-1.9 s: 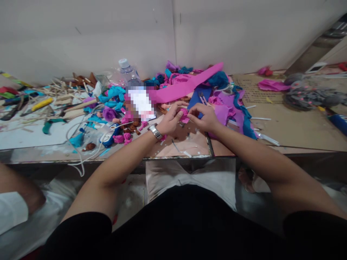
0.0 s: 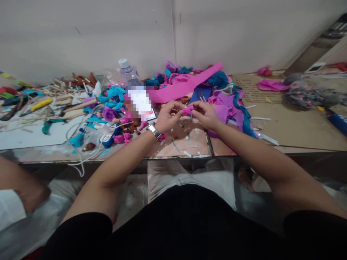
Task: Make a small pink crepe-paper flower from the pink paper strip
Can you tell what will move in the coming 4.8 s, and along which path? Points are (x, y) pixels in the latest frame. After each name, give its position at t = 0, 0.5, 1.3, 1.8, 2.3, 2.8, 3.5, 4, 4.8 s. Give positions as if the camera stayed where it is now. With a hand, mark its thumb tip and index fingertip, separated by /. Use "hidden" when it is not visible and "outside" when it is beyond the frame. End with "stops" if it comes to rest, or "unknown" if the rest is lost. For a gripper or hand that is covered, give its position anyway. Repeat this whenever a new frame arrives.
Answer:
left hand: (185, 112)/(182, 110) (185, 111)/(182, 108) (184, 111)/(180, 108) (186, 112)/(181, 111) (182, 109)/(180, 111) (188, 116)/(187, 110) (185, 111)/(182, 111) (190, 118)/(187, 111) (188, 117)/(184, 123)

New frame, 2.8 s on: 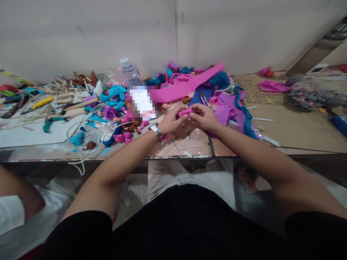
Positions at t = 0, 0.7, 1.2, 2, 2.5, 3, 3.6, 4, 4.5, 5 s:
small pink crepe-paper flower: (185, 113) (188, 113) (186, 113) (189, 114) (192, 115) stops
left hand: (189, 115)/(188, 110) (187, 111)/(183, 111) (191, 118)/(188, 111) (190, 117)/(186, 122) (189, 115)/(183, 125) (191, 116)/(183, 122) (187, 120)/(185, 124) stops

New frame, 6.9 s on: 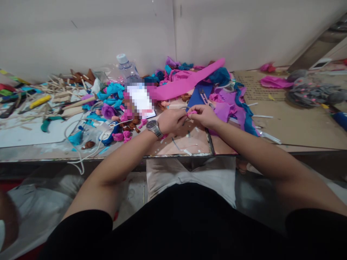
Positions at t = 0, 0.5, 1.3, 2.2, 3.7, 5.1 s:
left hand: (187, 118)/(183, 121) (191, 114)/(186, 123) (188, 111)/(185, 123) (187, 117)/(183, 122) (188, 117)/(183, 122) (189, 113)/(185, 122)

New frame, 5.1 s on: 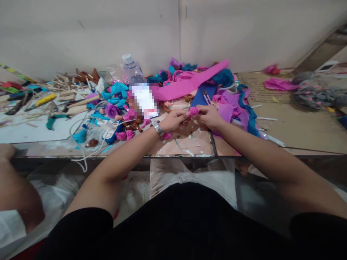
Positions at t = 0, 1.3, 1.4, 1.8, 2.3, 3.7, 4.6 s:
small pink crepe-paper flower: (194, 112) (196, 113) (196, 113) (196, 111) (195, 109) (194, 109) (185, 98)
left hand: (193, 114)/(188, 122) (196, 121)/(191, 124) (197, 123)/(191, 124) (197, 118)/(191, 123) (194, 114)/(186, 121) (192, 110)/(187, 119) (185, 101)/(183, 109)
right hand: (190, 117)/(192, 117) (193, 120)/(192, 120) (193, 120)/(192, 119) (191, 118)/(191, 118) (190, 119)/(187, 105) (189, 119)/(189, 106) (190, 114)/(190, 114)

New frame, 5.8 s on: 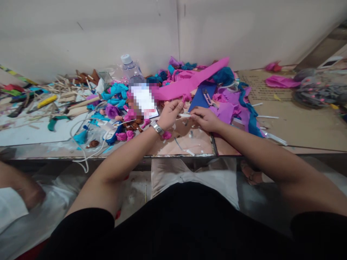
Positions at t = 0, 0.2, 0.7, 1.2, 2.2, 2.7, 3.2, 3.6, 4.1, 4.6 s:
small pink crepe-paper flower: (186, 98) (182, 96) (186, 97) (182, 96) (189, 100) (190, 100) (186, 98) (187, 98) (188, 98) (192, 104)
left hand: (186, 101)/(185, 109) (183, 95)/(182, 105) (187, 99)/(185, 109) (183, 95)/(181, 106) (189, 103)/(186, 112) (189, 104)/(186, 113) (185, 99)/(184, 109) (188, 100)/(185, 110) (187, 103)/(184, 109) (192, 108)/(188, 115)
right hand: (190, 117)/(189, 120) (191, 119)/(187, 119) (189, 119)/(190, 123) (189, 119)/(187, 121) (188, 122)/(192, 126) (188, 123)/(191, 126) (193, 114)/(188, 117) (189, 120)/(187, 115) (190, 112)/(191, 110) (191, 111)/(194, 110)

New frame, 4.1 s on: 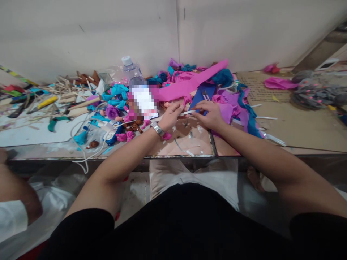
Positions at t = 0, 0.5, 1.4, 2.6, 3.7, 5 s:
small pink crepe-paper flower: (188, 99) (192, 105) (190, 104) (183, 96) (178, 93) (184, 96)
small metal thread snips: (207, 98) (207, 98) (207, 98) (206, 104) (198, 103) (191, 106)
left hand: (187, 104)/(183, 110) (192, 109)/(188, 116) (190, 108)/(189, 113) (185, 99)/(185, 107) (180, 97)/(180, 105) (184, 101)/(183, 109)
right hand: (190, 113)/(190, 111) (190, 112)/(193, 111) (192, 111)/(194, 109) (204, 107)/(204, 102) (197, 105)/(195, 104) (193, 111)/(186, 107)

